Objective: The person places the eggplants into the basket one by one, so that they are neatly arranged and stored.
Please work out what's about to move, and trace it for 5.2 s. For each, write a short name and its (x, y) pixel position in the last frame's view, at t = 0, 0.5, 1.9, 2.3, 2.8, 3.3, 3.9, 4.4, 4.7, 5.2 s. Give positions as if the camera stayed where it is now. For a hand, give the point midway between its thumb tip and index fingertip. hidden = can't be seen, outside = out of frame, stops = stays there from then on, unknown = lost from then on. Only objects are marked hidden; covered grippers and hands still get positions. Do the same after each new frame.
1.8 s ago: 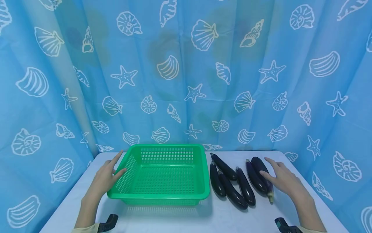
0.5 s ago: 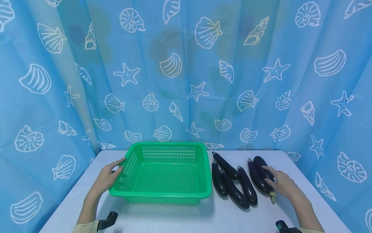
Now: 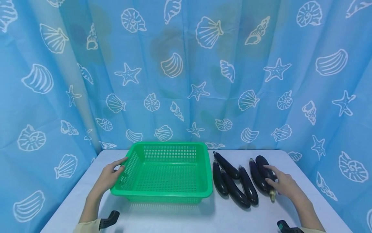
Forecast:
dark purple eggplant with pale stem: (266, 173) (267, 173) (268, 167) (266, 165) (262, 164) (257, 163) (250, 162) (244, 161) (239, 160) (231, 158)
right hand: (265, 170) (266, 170) (269, 163) (266, 161) (263, 160) (258, 159) (252, 159) (245, 157) (241, 156) (233, 153)

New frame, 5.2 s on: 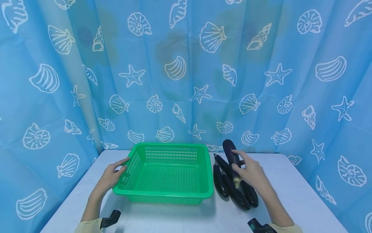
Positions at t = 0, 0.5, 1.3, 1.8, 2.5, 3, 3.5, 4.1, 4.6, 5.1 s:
dark purple eggplant with pale stem: (232, 160) (225, 159) (216, 157) (209, 158) (203, 159) (197, 161) (192, 163) (185, 167) (180, 168) (175, 170)
right hand: (234, 155) (227, 155) (217, 153) (211, 153) (205, 154) (199, 155) (194, 157) (187, 161) (182, 162) (177, 164)

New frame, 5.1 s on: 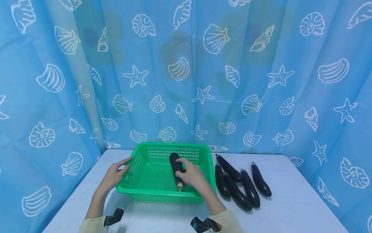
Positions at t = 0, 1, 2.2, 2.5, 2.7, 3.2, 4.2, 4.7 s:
dark purple eggplant with pale stem: (177, 170) (168, 171) (162, 174) (159, 174) (157, 174) (154, 175) (150, 174) (150, 173)
right hand: (180, 164) (171, 165) (164, 168) (162, 169) (161, 168) (158, 169) (154, 173) (155, 175)

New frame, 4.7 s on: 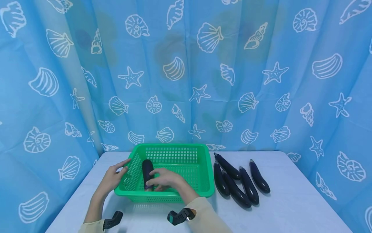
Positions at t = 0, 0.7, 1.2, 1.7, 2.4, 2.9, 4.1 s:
right hand: (153, 176) (159, 175) (163, 177) (166, 174) (178, 170) (185, 169) (210, 164)

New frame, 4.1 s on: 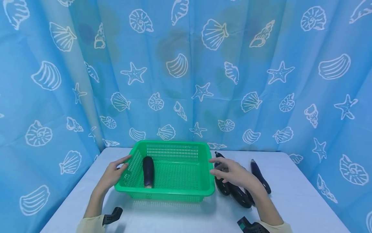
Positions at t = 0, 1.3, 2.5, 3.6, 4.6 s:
right hand: (212, 163) (225, 165) (244, 163) (258, 163) (259, 171)

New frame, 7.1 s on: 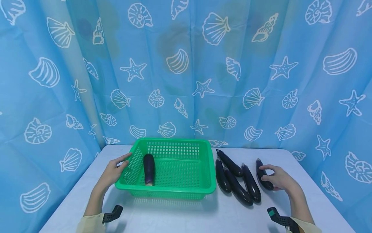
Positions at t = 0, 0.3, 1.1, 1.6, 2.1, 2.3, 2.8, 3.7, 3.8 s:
slim curved dark eggplant: (263, 175) (262, 175) (263, 169) (260, 166) (259, 164) (257, 163) (254, 162) (247, 161) (248, 161)
right hand: (261, 170) (261, 169) (262, 164) (261, 161) (258, 160) (257, 159) (254, 158) (248, 158) (248, 158)

